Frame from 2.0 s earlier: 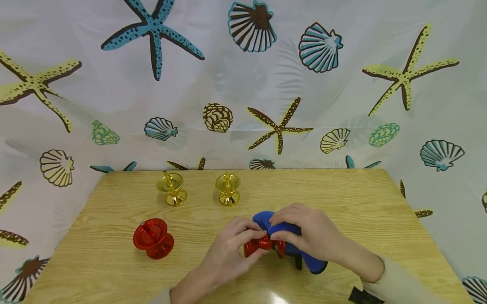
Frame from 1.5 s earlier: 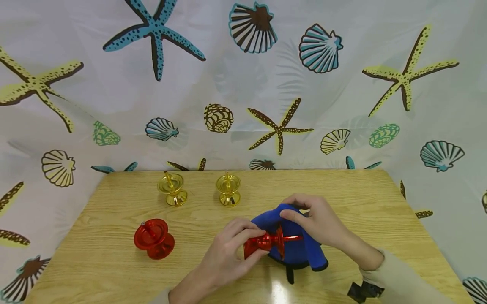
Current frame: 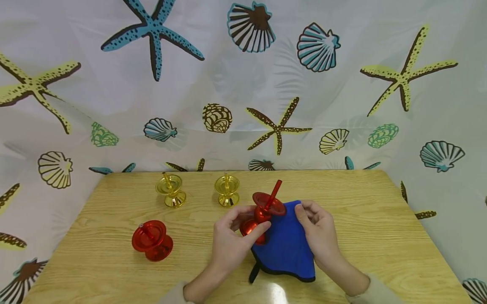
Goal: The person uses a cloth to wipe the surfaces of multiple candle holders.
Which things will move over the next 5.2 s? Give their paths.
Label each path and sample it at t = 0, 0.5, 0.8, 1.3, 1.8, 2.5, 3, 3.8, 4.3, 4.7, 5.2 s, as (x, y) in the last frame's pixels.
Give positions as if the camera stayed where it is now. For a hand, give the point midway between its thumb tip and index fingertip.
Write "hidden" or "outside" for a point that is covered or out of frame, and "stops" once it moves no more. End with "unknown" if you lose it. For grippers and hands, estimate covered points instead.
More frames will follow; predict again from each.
red candle holder: (263, 214) (263, 216) (265, 218) (265, 217) (265, 218) (267, 222) (264, 220) (268, 222) (269, 222) (271, 224) (267, 220)
blue cloth with black trim: (285, 241) (288, 242) (288, 245) (290, 244) (289, 243) (290, 248) (291, 241) (291, 246) (293, 249) (293, 250) (293, 244)
right hand: (276, 201) (270, 204) (268, 210) (271, 215) (267, 213) (264, 213) (265, 224) (266, 218) (269, 214) (269, 215) (270, 223)

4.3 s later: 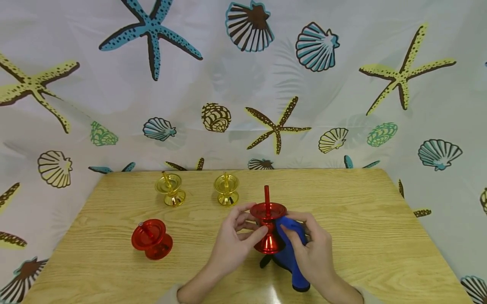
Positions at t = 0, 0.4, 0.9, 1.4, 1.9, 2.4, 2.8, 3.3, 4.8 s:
red candle holder: (268, 222) (269, 224) (266, 220) (269, 222) (259, 223) (233, 226) (225, 226) stops
blue cloth with black trim: (291, 250) (291, 251) (291, 245) (294, 247) (303, 243) (316, 239) (318, 240) stops
left hand: (250, 209) (254, 214) (252, 211) (254, 213) (243, 213) (221, 215) (213, 215) (213, 217) (209, 184)
right hand: (267, 215) (268, 215) (268, 224) (271, 223) (285, 211) (300, 204) (302, 205) stops

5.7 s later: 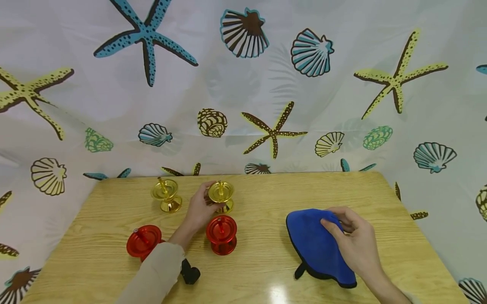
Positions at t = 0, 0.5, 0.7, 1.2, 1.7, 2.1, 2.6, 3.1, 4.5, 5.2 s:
gold candle holder: (221, 196) (215, 195) (212, 192) (207, 187) (227, 209) (247, 227) (264, 243) (266, 246) (262, 259) (263, 256)
blue cloth with black trim: (317, 245) (318, 245) (318, 245) (318, 244) (315, 241) (312, 239) (309, 249) (307, 255) (286, 246) (297, 257)
left hand: (210, 188) (205, 186) (201, 182) (198, 178) (216, 196) (234, 213) (251, 228) (255, 231) (256, 243) (256, 240)
right hand: (301, 210) (302, 210) (302, 210) (302, 208) (301, 205) (298, 204) (286, 210) (277, 217) (261, 251) (260, 245)

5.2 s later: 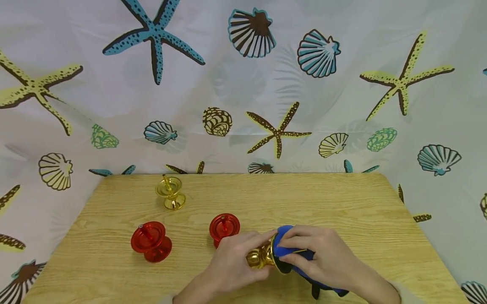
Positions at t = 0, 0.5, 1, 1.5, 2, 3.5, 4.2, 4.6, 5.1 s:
blue cloth with black trim: (301, 256) (304, 257) (307, 261) (303, 260) (290, 249) (313, 264) (307, 265) (316, 259) (306, 254)
right hand: (264, 243) (271, 242) (280, 238) (265, 230) (262, 247) (280, 237) (268, 241) (287, 218) (279, 227)

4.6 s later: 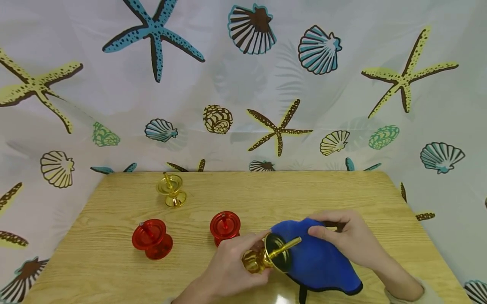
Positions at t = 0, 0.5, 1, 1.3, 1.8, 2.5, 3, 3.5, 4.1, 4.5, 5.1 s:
gold candle holder: (267, 256) (266, 248) (262, 245) (265, 247) (271, 249) stops
blue cloth with black trim: (316, 258) (306, 253) (295, 256) (297, 256) (299, 277) (298, 267) (307, 258) (304, 259) (300, 280) (295, 278) (298, 272)
left hand: (256, 241) (254, 233) (252, 229) (254, 230) (258, 235) (254, 234) (255, 236) (257, 235) (259, 237) (259, 238) (257, 234)
right hand: (287, 217) (279, 225) (272, 236) (272, 238) (265, 234) (270, 242) (286, 221) (279, 229) (267, 239) (263, 236) (270, 240)

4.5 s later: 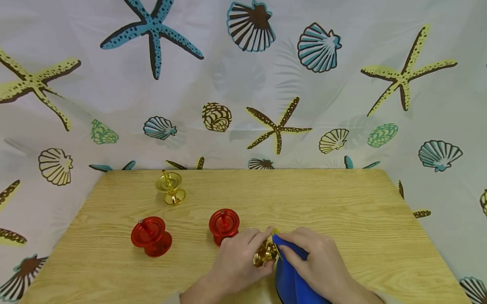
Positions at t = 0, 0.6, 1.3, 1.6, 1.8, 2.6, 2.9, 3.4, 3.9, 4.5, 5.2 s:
gold candle holder: (269, 250) (267, 247) (267, 248) (268, 247) (268, 246) (270, 249) (268, 248) (264, 237) (266, 230) stops
blue cloth with black trim: (293, 275) (295, 269) (307, 255) (299, 252) (295, 256) (299, 274) (300, 271) (304, 255) (300, 255) (299, 257) (297, 263)
left hand: (258, 236) (256, 232) (256, 233) (256, 232) (257, 231) (259, 234) (258, 233) (252, 223) (252, 216) stops
right hand: (262, 233) (269, 238) (291, 217) (283, 225) (275, 229) (269, 237) (273, 237) (285, 226) (281, 228) (276, 226) (266, 225)

